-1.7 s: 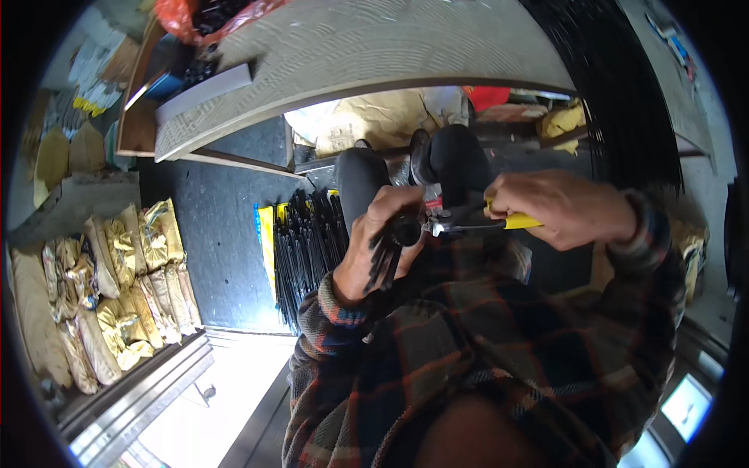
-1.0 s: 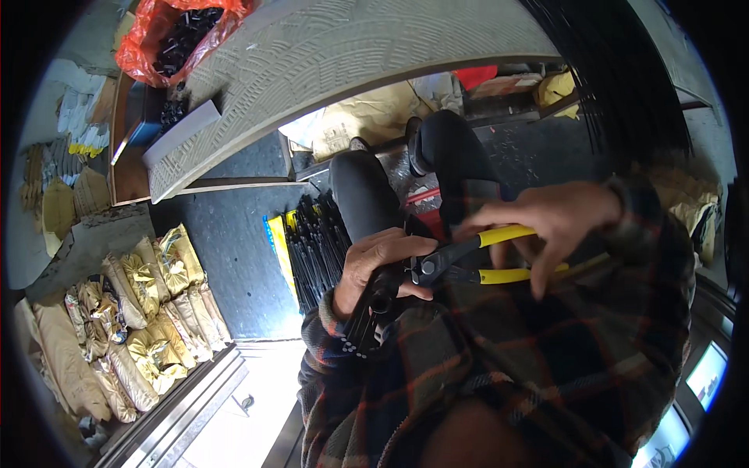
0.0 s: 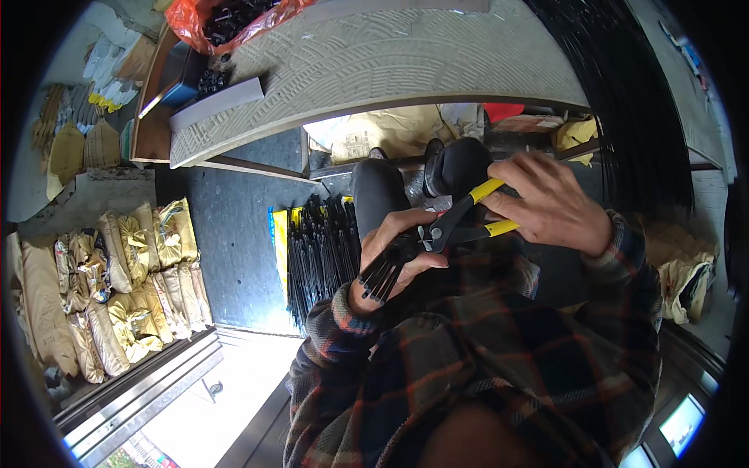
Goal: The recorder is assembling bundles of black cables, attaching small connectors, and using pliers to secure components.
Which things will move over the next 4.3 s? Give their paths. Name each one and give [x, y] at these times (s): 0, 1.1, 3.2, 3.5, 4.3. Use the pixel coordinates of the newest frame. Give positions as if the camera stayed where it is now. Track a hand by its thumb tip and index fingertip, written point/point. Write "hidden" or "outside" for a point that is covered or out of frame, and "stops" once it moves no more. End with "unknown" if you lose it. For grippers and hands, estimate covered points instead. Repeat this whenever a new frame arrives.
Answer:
yellow-handled pliers: [476, 215] [406, 187] [443, 214] [465, 252] [443, 242]
bundle of black rods: [394, 260] [344, 259] [328, 246] [315, 249] [318, 247]
left hand: [452, 271]/[426, 216] [396, 232]/[351, 190] [382, 251]/[373, 212] [346, 266]/[347, 194] [320, 268]/[361, 197]
right hand: [505, 209]/[489, 196] [395, 242]/[393, 193] [467, 229]/[466, 222] [494, 257]/[496, 251] [452, 266]/[448, 259]

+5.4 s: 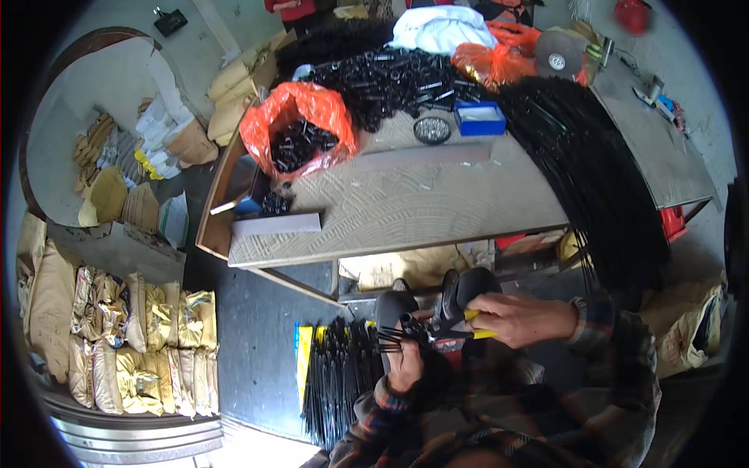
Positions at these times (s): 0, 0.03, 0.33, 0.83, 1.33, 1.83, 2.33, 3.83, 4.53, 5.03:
yellow-handled pliers: [466, 326] [469, 324] [466, 346] [436, 322] [432, 326] [436, 332] [449, 110] [438, 298] [446, 308] [468, 308]
bundle of black rods: [405, 335] [407, 330] [404, 324] [356, 322] [355, 339] [363, 346] [374, 328] [379, 348] [391, 357] [372, 347]
left hand: [403, 340]/[426, 313] [405, 338]/[429, 314] [408, 330]/[430, 309] [378, 315]/[387, 308] [357, 345]/[389, 319] [364, 348]/[393, 320] [373, 325]/[402, 305] [390, 351]/[415, 317] [405, 359]/[421, 330] [372, 346]/[404, 325]
right hand: [484, 332]/[475, 323] [487, 335]/[478, 327] [482, 355]/[485, 367] [442, 347]/[443, 337] [447, 343]/[425, 319] [439, 346]/[425, 323] [438, 130]/[453, 119] [419, 344]/[416, 326] [419, 351]/[419, 337] [473, 310]/[477, 303]

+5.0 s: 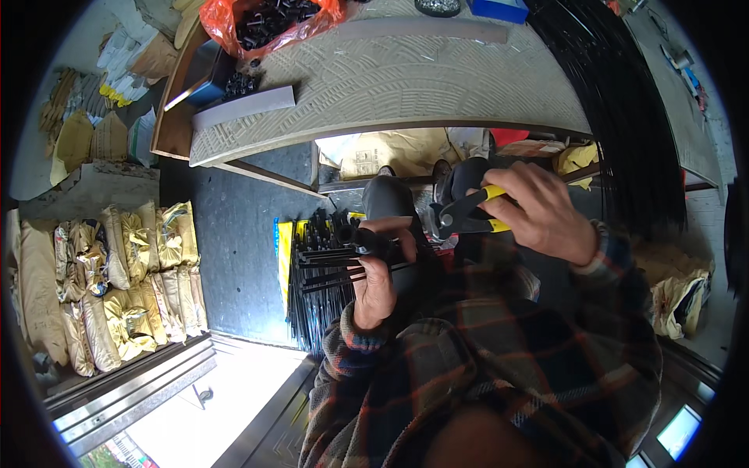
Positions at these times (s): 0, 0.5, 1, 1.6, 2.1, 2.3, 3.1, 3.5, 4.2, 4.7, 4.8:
yellow-handled pliers: [487, 211] [473, 209] [462, 225] [477, 232] [455, 193] [454, 76] [466, 65] stops
bundle of black rods: [360, 254] [374, 256] [369, 260] [370, 265] [364, 231] [365, 231] [430, 193] [406, 184] [387, 205] [393, 154] [419, 161]
small black ring connector: hidden hidden hidden hidden hidden hidden hidden hidden hidden [372, 107] [406, 125]
left hand: [362, 254]/[401, 225] [385, 263]/[409, 228] [374, 266]/[407, 214] [371, 270]/[413, 237] [368, 235]/[390, 191] [360, 225]/[372, 188] [445, 231]/[405, 172] [410, 189]/[395, 178] [380, 216]/[384, 204] [406, 159]/[386, 134] [437, 160]/[415, 134]
right hand: [487, 213]/[494, 206] [483, 202]/[478, 177] [474, 231]/[470, 216] [500, 251]/[483, 236] [469, 208]/[457, 186] [458, 99]/[463, 80] [416, 199]/[418, 196] [428, 192]/[418, 166] [258, 67]/[254, 69] [387, 111]/[370, 91] [427, 133]/[408, 111]

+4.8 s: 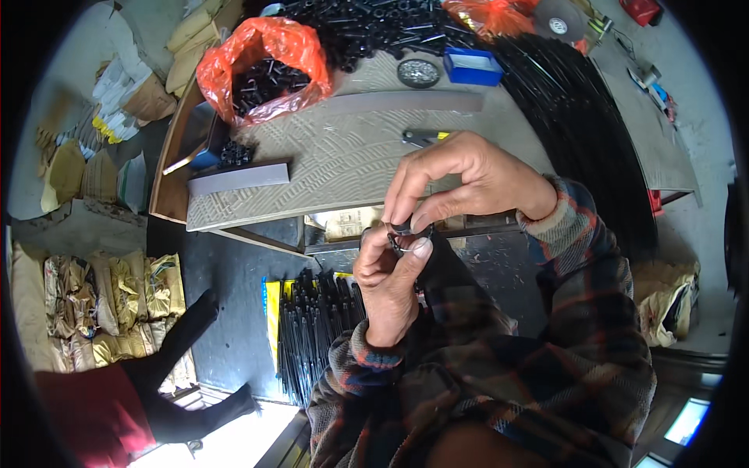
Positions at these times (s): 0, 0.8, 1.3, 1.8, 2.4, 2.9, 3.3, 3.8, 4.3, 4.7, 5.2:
bundle of black rods: [411, 249] [449, 249] [447, 254] [443, 272] [400, 300] [397, 323] [394, 309] [395, 293] [387, 320] [401, 319] [408, 317]
small black ring connector: [401, 226] [458, 228] [451, 234] [426, 251] [393, 292] [393, 321] [387, 306] [382, 291] [376, 327] [393, 326] [397, 323]
left hand: [425, 248]/[407, 227] [471, 248]/[453, 231] [454, 259]/[432, 225] [428, 271]/[417, 245] [392, 303]/[387, 282] [392, 333]/[392, 314] [385, 318]/[382, 302] [394, 304]/[371, 276] [388, 332]/[370, 299] [409, 329]/[391, 304] [409, 326]/[390, 304]
right hand: [418, 232]/[403, 215] [470, 251]/[473, 226] [455, 244]/[461, 233] [447, 262]/[438, 200] [404, 314]/[411, 292] [415, 333]/[406, 315] [394, 318]/[398, 289] [391, 304]/[397, 280] [397, 316]/[390, 303] [408, 315]/[401, 303] [411, 311]/[403, 302]

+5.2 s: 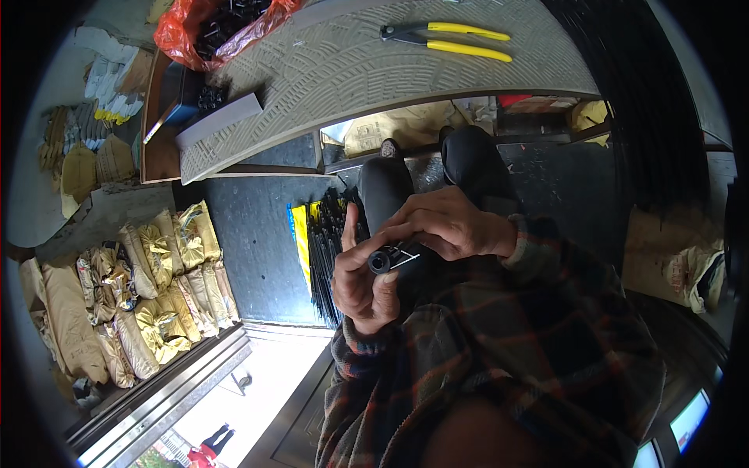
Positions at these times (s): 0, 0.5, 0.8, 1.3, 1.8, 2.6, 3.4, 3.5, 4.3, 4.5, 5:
yellow-handled pliers: [435, 37] [435, 37] [435, 37] [433, 29] [430, 201] [479, 279] [500, 269] [493, 250] [456, 220] [431, 108] outside
bundle of black rods: [396, 254] [396, 249] [395, 247] [367, 258] [370, 253] [411, 290] [430, 273] [426, 269] [394, 243] [366, 237] [372, 225]
small black ring connector: [379, 262] [383, 251] [382, 249] [348, 252] [353, 248] [401, 290] [421, 275] [418, 270] [386, 245] [359, 238] [367, 225]
left hand: [393, 267]/[372, 238] [417, 263]/[403, 228] [413, 266]/[396, 228] [331, 283]/[381, 229] [344, 271]/[381, 231] [437, 328]/[431, 261] [446, 311]/[457, 252] [447, 304]/[449, 245] [387, 271]/[405, 206] [360, 248]/[378, 194] [358, 240]/[386, 195]
right hand: [404, 243]/[388, 235] [405, 245]/[383, 236] [414, 221]/[384, 208] [455, 40]/[475, 31] [459, 168]/[424, 153] [515, 295]/[495, 251] [543, 284]/[510, 258] [524, 250]/[500, 213] [470, 227]/[457, 211] [437, 135]/[430, 132] outside

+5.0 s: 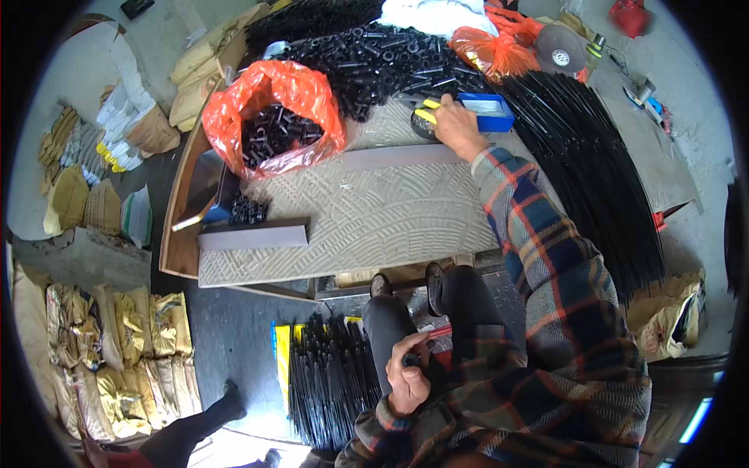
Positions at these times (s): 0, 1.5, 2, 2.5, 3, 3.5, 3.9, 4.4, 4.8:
yellow-handled pliers: [424, 109] [506, 341] [494, 353] [445, 357] [467, 351] [459, 347] [480, 359] [472, 354] [480, 352]
bundle of black rods: [414, 359] [463, 384] [458, 386] [415, 382] [413, 388] [405, 386] [415, 383] [411, 384] [411, 389]
small black ring connector: [410, 359] [457, 384] [452, 386] [408, 382] [407, 390] [399, 387] [408, 384] [406, 385] [405, 390]
left hand: [410, 372]/[419, 334] [457, 400]/[462, 361] [461, 402]/[456, 363] [399, 399]/[418, 363] [405, 413]/[414, 363] [407, 406]/[405, 348] [404, 405]/[426, 355] [416, 406]/[427, 355] [401, 410]/[425, 360]
right hand: [438, 122]/[437, 118] [471, 382]/[474, 367] [460, 388]/[463, 369] [442, 364]/[441, 360] [488, 338]/[475, 327] [489, 331]/[485, 321] [504, 363]/[488, 359] [505, 360]/[486, 355] [509, 351]/[490, 350]

